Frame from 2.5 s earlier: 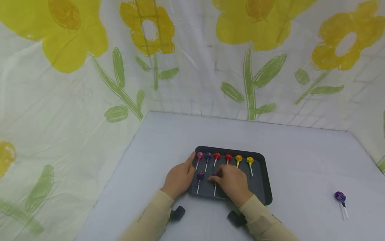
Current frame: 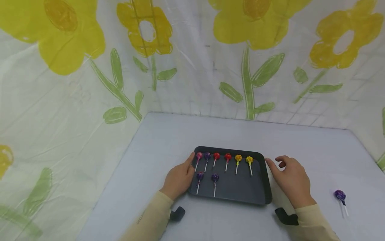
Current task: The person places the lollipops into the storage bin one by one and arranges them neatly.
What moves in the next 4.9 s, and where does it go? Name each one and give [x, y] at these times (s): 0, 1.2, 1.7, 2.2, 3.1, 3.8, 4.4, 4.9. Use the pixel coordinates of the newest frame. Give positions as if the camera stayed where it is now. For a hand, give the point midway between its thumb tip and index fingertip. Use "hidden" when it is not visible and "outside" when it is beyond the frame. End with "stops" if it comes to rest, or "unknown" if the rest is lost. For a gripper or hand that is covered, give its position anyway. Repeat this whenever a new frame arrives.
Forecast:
purple lollipop with white stick: [341, 197] [341, 197] [341, 197] [341, 197] [341, 195] [337, 193] [326, 188] [316, 185]
right hand: [270, 161] [316, 176] [326, 183] [334, 191] [338, 200] [335, 196] [323, 190] [313, 186]

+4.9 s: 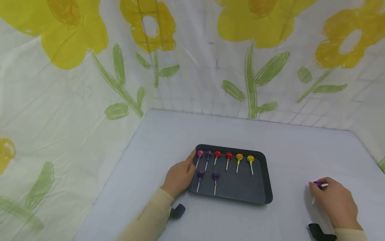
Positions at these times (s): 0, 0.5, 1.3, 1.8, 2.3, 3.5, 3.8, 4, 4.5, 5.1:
purple lollipop with white stick: [317, 186] [306, 183] [290, 177] [275, 173] [265, 173] [243, 174] [240, 174] [236, 175] [233, 178] [231, 179]
right hand: [314, 186] [301, 179] [284, 174] [269, 171] [258, 170] [238, 173] [234, 173] [232, 175] [228, 178] [227, 180]

